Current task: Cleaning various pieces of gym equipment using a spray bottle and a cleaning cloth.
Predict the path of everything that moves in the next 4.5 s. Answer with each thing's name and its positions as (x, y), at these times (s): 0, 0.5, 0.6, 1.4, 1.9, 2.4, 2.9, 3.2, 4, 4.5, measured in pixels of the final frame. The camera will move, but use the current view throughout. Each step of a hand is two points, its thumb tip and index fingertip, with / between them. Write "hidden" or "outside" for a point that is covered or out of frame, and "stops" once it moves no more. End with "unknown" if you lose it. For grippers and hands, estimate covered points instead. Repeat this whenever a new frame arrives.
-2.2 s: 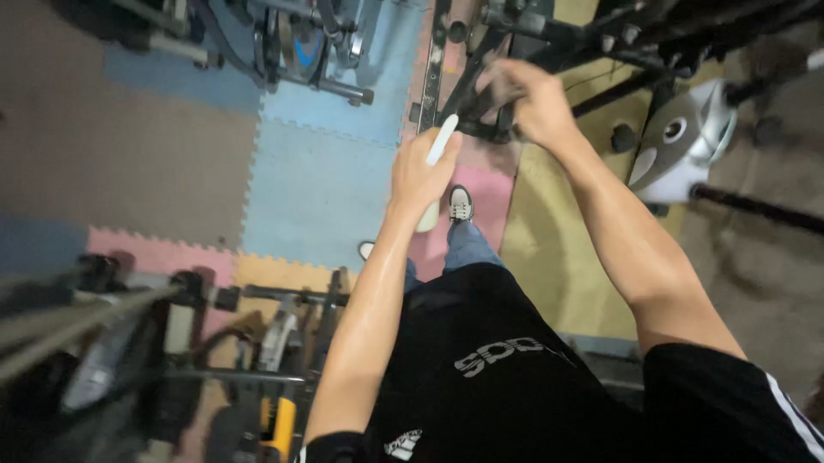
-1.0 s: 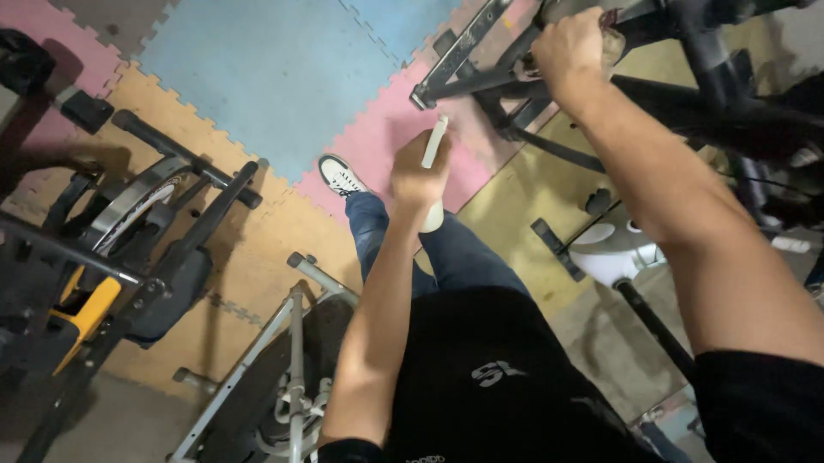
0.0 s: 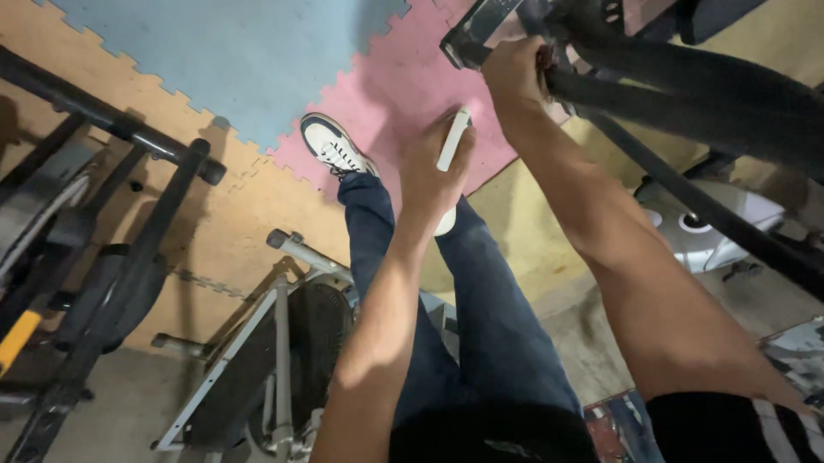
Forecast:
white spray bottle: (447, 177) (422, 169) (421, 173) (516, 411) outside outside (669, 363) (602, 260) (539, 167) (524, 140)
brown patterned cleaning cloth: (541, 67) (503, 62) (506, 55) (683, 134) outside outside (809, 148) (708, 104) (606, 41) outside
left hand: (469, 129)/(465, 109) (441, 131)/(439, 134) (440, 132)/(436, 139) (592, 375)/(580, 335) outside outside (790, 349)/(764, 320) (687, 239)/(667, 219) (559, 140)/(552, 139) (533, 108)/(530, 104)
right hand: (516, 64)/(517, 60) (478, 54)/(482, 48) (475, 50)/(482, 39) (657, 116)/(668, 74) (816, 310)/outside (814, 272)/outside (778, 147)/outside (679, 97)/(688, 67) (582, 60)/(593, 21) (552, 18)/outside

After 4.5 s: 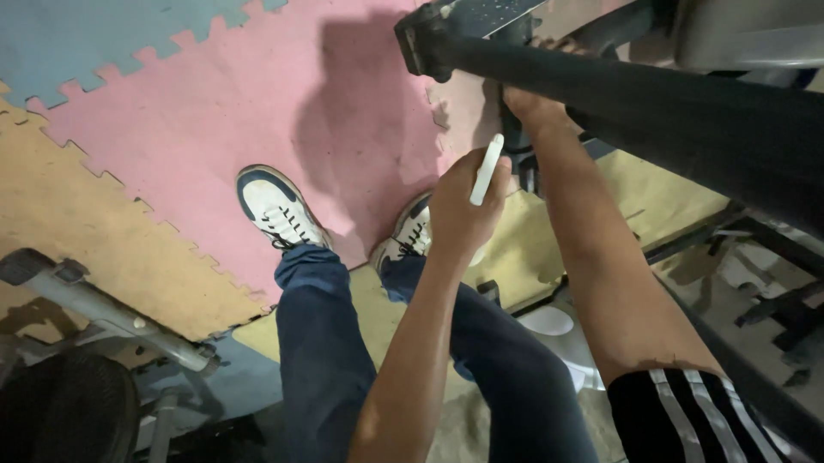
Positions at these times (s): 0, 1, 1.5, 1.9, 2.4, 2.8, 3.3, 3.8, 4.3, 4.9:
white spray bottle: (478, 203) (477, 189) (496, 190) (486, 180) (490, 169) (486, 166) (489, 164) (484, 159) (475, 187) (337, 436)
brown patterned cleaning cloth: (547, 51) (500, 101) (502, 88) (504, 77) (533, 34) (516, 65) (498, 98) (517, 108) (489, 112) (460, 255)
left hand: (505, 159)/(495, 152) (505, 146)/(496, 149) (515, 144)/(512, 160) (507, 132)/(502, 133) (506, 116)/(505, 116) (503, 112)/(498, 121) (513, 117)/(509, 121) (506, 120)/(498, 127) (500, 151)/(493, 154) (364, 372)/(369, 352)
right hand: (515, 70)/(543, 33) (502, 106)/(503, 78) (495, 140)/(500, 112) (500, 74)/(495, 46) (495, 65)/(495, 34) (480, 47)/(519, 8) (498, 89)/(548, 70) (515, 96)/(549, 87) (503, 130)/(526, 108) (469, 272)/(438, 207)

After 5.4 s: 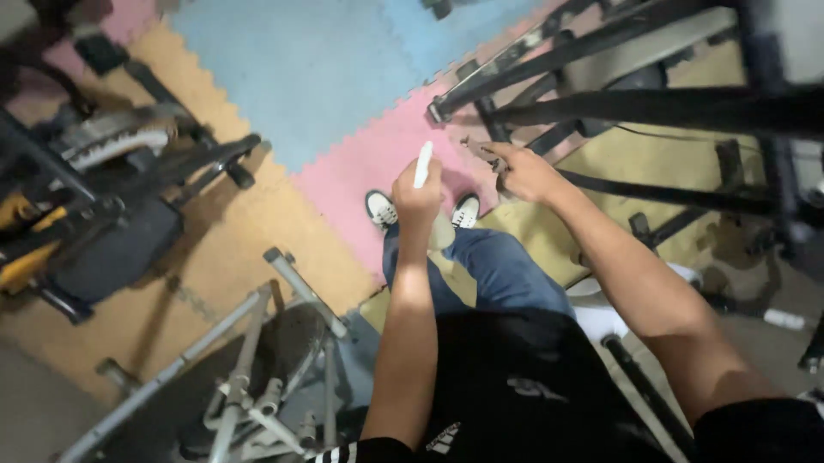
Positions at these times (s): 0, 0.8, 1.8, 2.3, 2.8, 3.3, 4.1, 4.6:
white spray bottle: (430, 199) (600, 219) outside outside outside outside (815, 110) (755, 88)
brown patterned cleaning cloth: (489, 159) (640, 231) (791, 292) outside outside outside outside outside
left hand: (437, 161)/(436, 167) (672, 186)/(641, 191) outside outside outside outside outside/(808, 70) (768, 50)/(746, 67)
right hand: (507, 176)/(484, 144) (648, 233)/(649, 192) (767, 303)/(766, 304) outside outside outside outside outside

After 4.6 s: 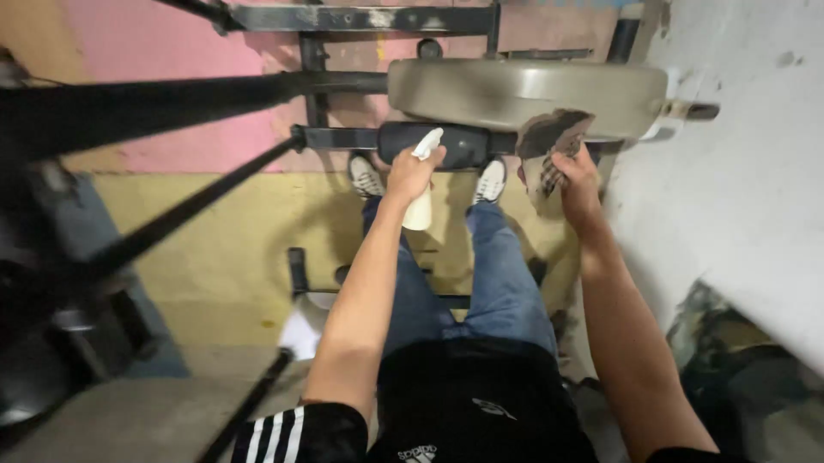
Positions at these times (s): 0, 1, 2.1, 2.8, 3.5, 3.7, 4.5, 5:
white spray bottle: (420, 183) (425, 155) (390, 145) (392, 143) (403, 149) (410, 157) (440, 156) (479, 148)
brown patterned cleaning cloth: (548, 147) (457, 63) (398, 72) (473, 58) (425, 107) (497, 106) (563, 96) (505, 65)
left hand: (441, 150)/(435, 158) (428, 129)/(426, 127) (391, 120)/(390, 120) (397, 120)/(394, 115) (406, 127)/(405, 122) (413, 135)/(409, 128) (449, 130)/(446, 123) (484, 127)/(486, 116)
right hand: (558, 154)/(553, 137) (435, 84)/(428, 60) (385, 96)/(382, 79) (450, 70)/(464, 47) (432, 132)/(415, 118) (491, 138)/(472, 116) (542, 91)/(555, 67) (488, 82)/(488, 53)

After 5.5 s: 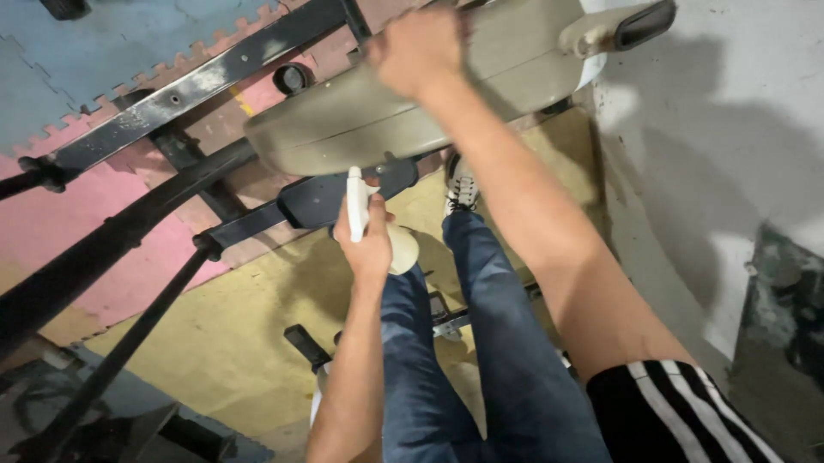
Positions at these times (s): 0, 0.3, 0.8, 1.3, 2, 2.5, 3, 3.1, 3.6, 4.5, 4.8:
white spray bottle: (377, 226) (386, 205) (422, 207) (464, 194) (416, 221) (386, 235) (409, 239) (417, 238) (452, 227) (566, 172) (582, 158)
brown patterned cleaning cloth: (418, 39) (461, 71) (481, 90) (518, 75) (487, 59) (448, 120) (379, 123) (421, 91) (443, 116) (602, 9) (606, 51)
left hand: (376, 197)/(374, 182) (387, 174)/(383, 157) (430, 170)/(426, 152) (477, 157)/(460, 127) (418, 184)/(401, 164) (385, 201)/(357, 183) (413, 207)/(388, 183) (422, 207)/(399, 183) (462, 194)/(441, 169) (583, 137)/(577, 107) (600, 121)/(586, 91)
right hand: (375, 41)/(397, 43) (434, 120)/(419, 74) (472, 128)/(451, 99) (490, 116)/(483, 73) (462, 103)/(441, 63) (454, 152)/(422, 138) (396, 161)/(350, 143) (418, 135)/(389, 106) (446, 164)/(412, 129) (606, 12)/(601, 3) (643, 43)/(619, 23)

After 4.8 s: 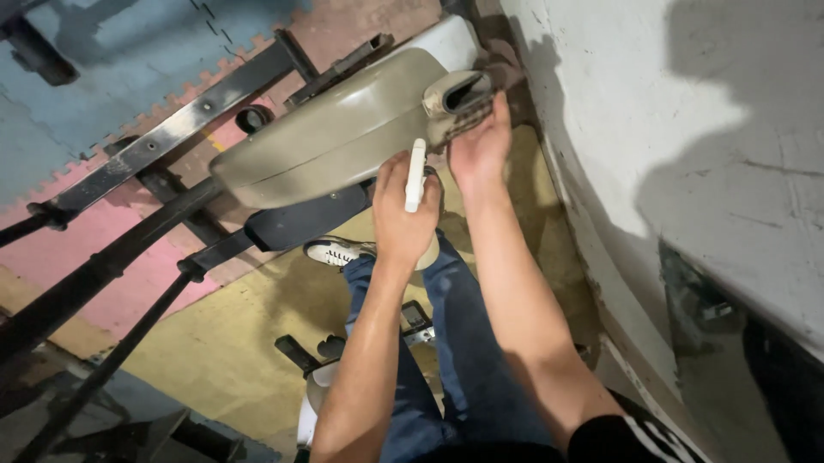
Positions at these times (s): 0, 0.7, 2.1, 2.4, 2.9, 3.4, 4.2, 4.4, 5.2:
white spray bottle: (418, 208) (370, 209) (311, 299) (279, 322) (305, 299) (303, 275) (270, 315) (252, 326) (250, 324)
brown patterned cleaning cloth: (474, 103) (410, 78) (352, 165) (283, 189) (278, 188) (266, 216) (253, 246) (242, 249) (235, 235)
left hand: (429, 178)/(416, 155) (378, 178)/(360, 151) (306, 273)/(290, 262) (267, 300)/(262, 294) (290, 281)/(287, 278) (283, 269)/(289, 264) (256, 313)/(259, 309) (240, 323)/(238, 319) (236, 321)/(235, 316)
right hand: (501, 95)/(482, 79) (432, 96)/(395, 94) (365, 190)/(316, 168) (315, 208)/(296, 223) (301, 201)/(282, 213) unknown

